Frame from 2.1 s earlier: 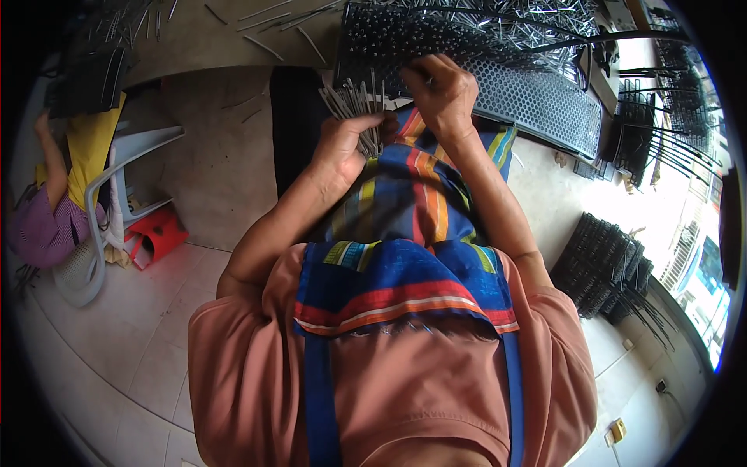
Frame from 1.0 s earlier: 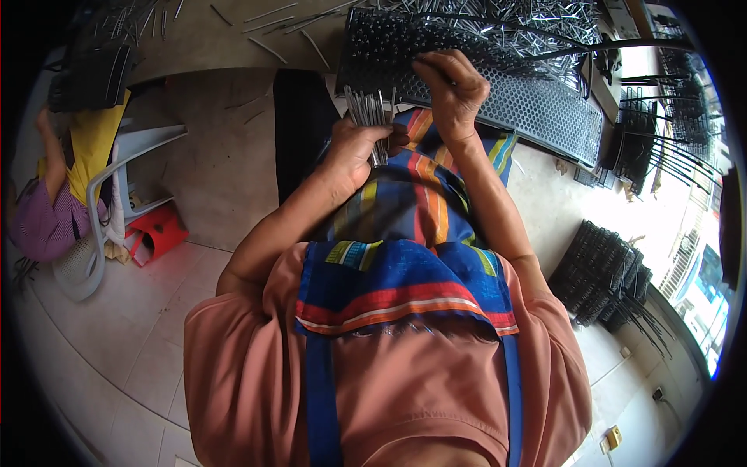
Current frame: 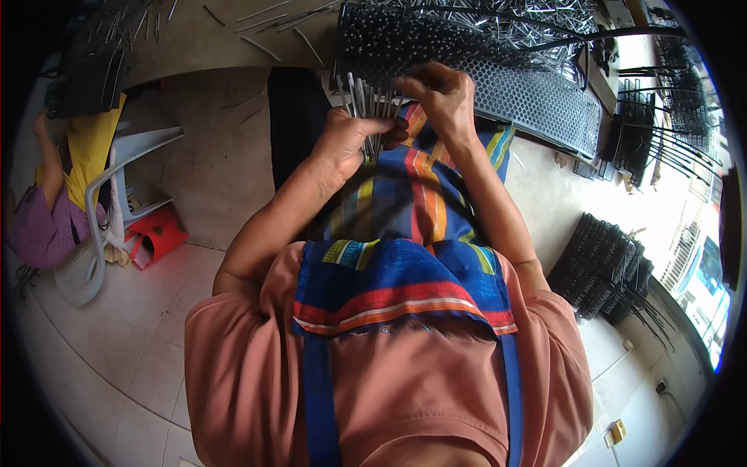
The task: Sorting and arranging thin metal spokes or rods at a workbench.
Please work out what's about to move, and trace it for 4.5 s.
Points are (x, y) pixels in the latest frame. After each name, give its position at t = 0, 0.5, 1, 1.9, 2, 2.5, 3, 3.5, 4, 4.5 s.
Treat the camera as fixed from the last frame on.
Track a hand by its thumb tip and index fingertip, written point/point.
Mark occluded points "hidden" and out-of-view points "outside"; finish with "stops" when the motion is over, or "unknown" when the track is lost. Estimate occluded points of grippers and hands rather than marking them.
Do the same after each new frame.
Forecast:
bundle of thin metal rods: (371, 111) (375, 126) (375, 119) (376, 114) (378, 116) (378, 114) (386, 132) (387, 120) (401, 114) (406, 122)
left hand: (392, 121)/(395, 109) (389, 134)/(397, 124) (393, 128)/(398, 121) (395, 120)/(396, 110) (395, 122)/(397, 114) (403, 120)/(404, 109) (397, 141)/(404, 132) (403, 125)/(409, 119) (424, 118)/(427, 107) (419, 126)/(424, 116)
right hand: (407, 79)/(409, 75) (440, 58)/(446, 55) (421, 60)/(427, 52) (411, 64)/(423, 56) (407, 52)/(414, 45) (413, 86)/(421, 85) (456, 68)/(462, 65) (443, 69)/(447, 62) (438, 97)/(437, 97) (475, 69)/(482, 67)

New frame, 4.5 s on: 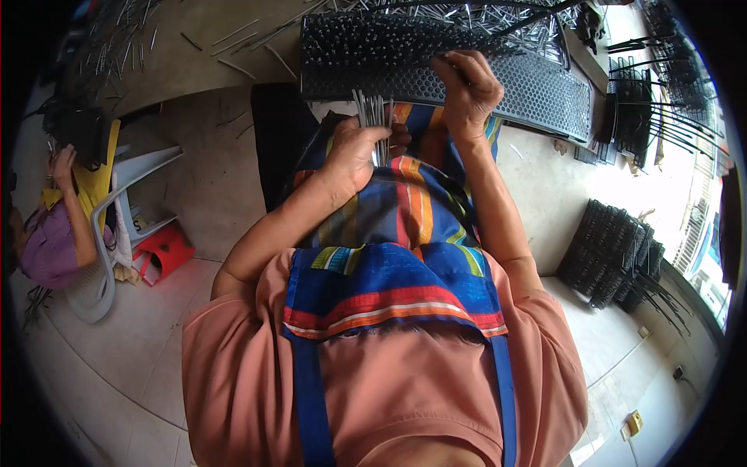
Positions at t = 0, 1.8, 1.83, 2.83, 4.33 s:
bundle of thin metal rods: (377, 125) (350, 128) (348, 124) (367, 124) (350, 131)
left hand: (390, 127)/(395, 117) (368, 125)/(378, 122) (366, 123)/(376, 120) (384, 129)/(387, 118) (365, 138)/(367, 124)
right hand: (439, 62)/(445, 59) (446, 63)/(445, 64) (445, 64)/(443, 66) (413, 62)/(415, 53) (423, 68)/(424, 61)

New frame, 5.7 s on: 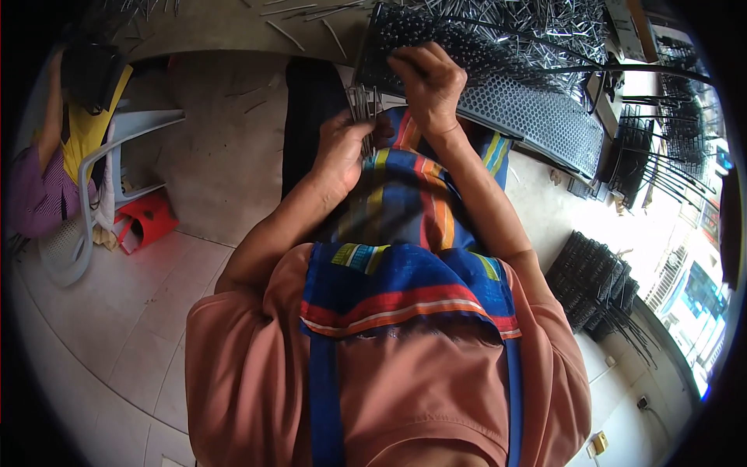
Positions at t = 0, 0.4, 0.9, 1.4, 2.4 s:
right hand: (398, 62)/(400, 55) (393, 60)/(396, 53) (362, 50)/(364, 30) (360, 32)/(366, 26) (399, 84)/(401, 74)

